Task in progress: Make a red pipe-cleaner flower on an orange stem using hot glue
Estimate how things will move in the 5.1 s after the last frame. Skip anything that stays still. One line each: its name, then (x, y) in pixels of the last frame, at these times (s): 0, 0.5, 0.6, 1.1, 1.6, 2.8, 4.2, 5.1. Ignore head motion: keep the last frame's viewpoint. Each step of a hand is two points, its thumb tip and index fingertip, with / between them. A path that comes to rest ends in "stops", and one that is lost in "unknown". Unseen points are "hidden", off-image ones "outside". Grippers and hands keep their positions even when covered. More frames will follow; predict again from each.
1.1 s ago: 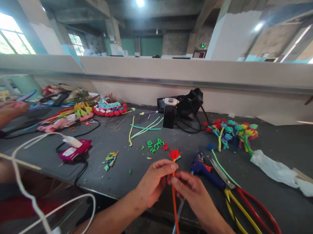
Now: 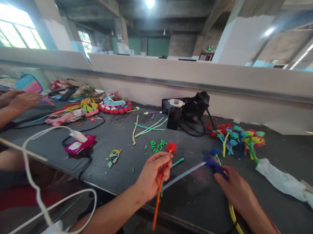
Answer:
red pipe-cleaner flower on orange stem: (162, 179) (159, 179) (160, 179) (161, 179) (161, 180) (162, 181) (156, 176) (156, 177)
blue hot glue gun: (214, 166) (226, 167) (229, 168) (206, 173) (202, 174) (202, 174) (202, 167) (197, 169)
left hand: (171, 157)/(172, 158) (169, 155)/(168, 157) (169, 156)/(169, 158) (171, 158)/(171, 160) (173, 159)/(172, 162) (174, 159)/(173, 162) (164, 151)/(165, 153) (166, 152)/(166, 155)

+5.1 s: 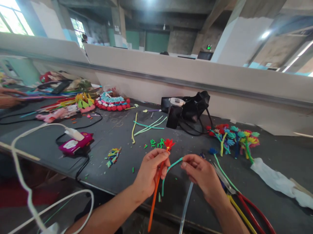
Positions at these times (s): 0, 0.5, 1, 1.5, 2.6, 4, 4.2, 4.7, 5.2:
red pipe-cleaner flower on orange stem: (158, 177) (165, 182) (167, 186) (168, 186) (168, 187) (168, 187) (165, 184) (160, 181) (158, 181)
blue hot glue gun: (202, 159) (202, 159) (202, 159) (202, 159) (202, 159) (202, 159) (202, 159) (201, 168) (201, 167)
small red pipe-cleaner petal: (183, 165) (189, 164) (183, 163) (185, 162) (185, 163) (186, 162) hidden hidden hidden
left hand: (169, 153)/(169, 155) (178, 161)/(176, 164) (183, 166)/(179, 168) (183, 168)/(180, 168) (183, 169)/(180, 169) (183, 169)/(181, 170) (178, 163)/(177, 167) (172, 157)/(174, 161) (170, 157)/(174, 160)
right hand: (183, 161)/(181, 162) (193, 165)/(191, 162) (189, 166)/(187, 164) (190, 165)/(189, 164) (191, 165)/(191, 161) (191, 164)/(190, 162) (202, 163)/(202, 155) (206, 174)/(205, 162) (206, 169)/(203, 158)

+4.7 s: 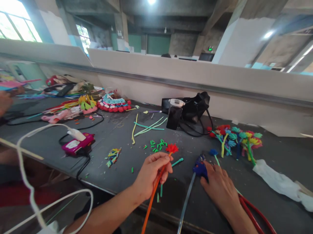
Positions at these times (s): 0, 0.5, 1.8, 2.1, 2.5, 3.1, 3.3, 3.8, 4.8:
red pipe-cleaner flower on orange stem: (157, 181) (155, 181) (173, 166) (173, 167) stops
blue hot glue gun: (201, 169) (200, 168) (200, 161) stops
left hand: (170, 157)/(172, 161) (168, 157)/(171, 161) (175, 169)/(177, 173) (176, 170)/(177, 174) (177, 170)/(179, 173) (176, 170)/(179, 173) (175, 171)/(179, 173) (174, 171)/(179, 173) (172, 173)/(178, 172)
right hand: (206, 176)/(205, 164) (205, 170)/(202, 159) (185, 168)/(183, 163) (186, 167)/(184, 165) (187, 167)/(184, 165) (188, 166)/(185, 165) (187, 168)/(183, 162) (192, 166)/(187, 162) (189, 167)/(186, 168)

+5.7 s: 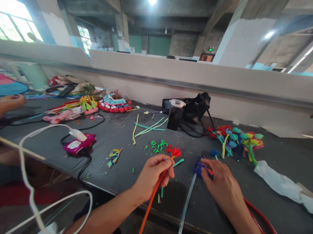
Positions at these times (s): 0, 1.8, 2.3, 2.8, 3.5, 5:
red pipe-cleaner flower on orange stem: (158, 182) (152, 178) (157, 180) (158, 180) (158, 180) (149, 175)
blue hot glue gun: (201, 168) (245, 165) (198, 171) stops
left hand: (172, 161)/(173, 165) (162, 151)/(162, 154) (167, 156)/(169, 159) (168, 158)/(169, 160) (168, 158)/(170, 161) (158, 147)/(157, 150)
right hand: (204, 167)/(201, 161) (241, 168)/(237, 166) (192, 176)/(188, 177) (188, 175)/(185, 177) (189, 176)/(186, 175) (202, 176)/(202, 172)

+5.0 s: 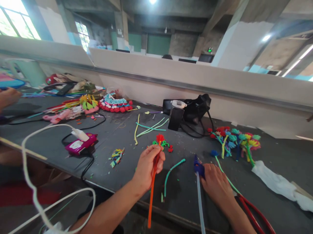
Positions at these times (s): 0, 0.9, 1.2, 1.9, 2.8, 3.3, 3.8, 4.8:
red pipe-cleaner flower on orange stem: (154, 174) (155, 175) (161, 181) (167, 189) (168, 191) (169, 191) (168, 187) (159, 173)
small red pipe-cleaner petal: (171, 150) (171, 152) (189, 166) (195, 164) (195, 164) (195, 164) hidden hidden
left hand: (163, 147)/(161, 150) (163, 148)/(164, 151) (171, 155)/(173, 158) (184, 168)/(182, 172) (186, 170)/(183, 174) (186, 170)/(183, 174) (181, 164)/(181, 168) (166, 149)/(163, 150)
right hand: (203, 175)/(204, 171) (176, 154)/(173, 156) (187, 164)/(187, 166) (193, 166)/(192, 165) (192, 166)/(191, 167) (192, 166)/(191, 166) (199, 166)/(197, 162) (177, 150)/(172, 149)

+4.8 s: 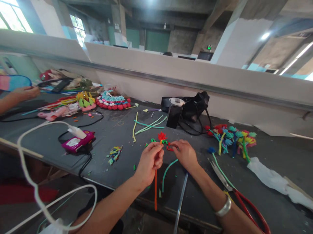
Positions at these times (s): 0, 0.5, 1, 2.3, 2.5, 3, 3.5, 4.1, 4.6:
red pipe-cleaner flower on orange stem: (156, 170) (156, 173) (164, 182) (165, 184) (165, 184) (167, 185) (167, 186) (165, 187) (165, 188)
small red pipe-cleaner petal: (169, 148) (173, 153) (178, 159) (187, 162) (187, 160) (180, 161) (185, 161) stops
left hand: (164, 146)/(161, 148) (165, 148)/(163, 150) (175, 158)/(173, 161) (178, 162)/(178, 165) (178, 161)/(178, 165) (179, 161)/(175, 166) (181, 164)/(182, 169) (183, 166)/(183, 172) (183, 167)/(184, 173)
right hand: (175, 147)/(170, 146) (167, 148)/(167, 150) (178, 162)/(176, 162) (192, 158)/(192, 159) (190, 159)/(188, 159) (180, 164)/(179, 161) (189, 162)/(186, 164) stops

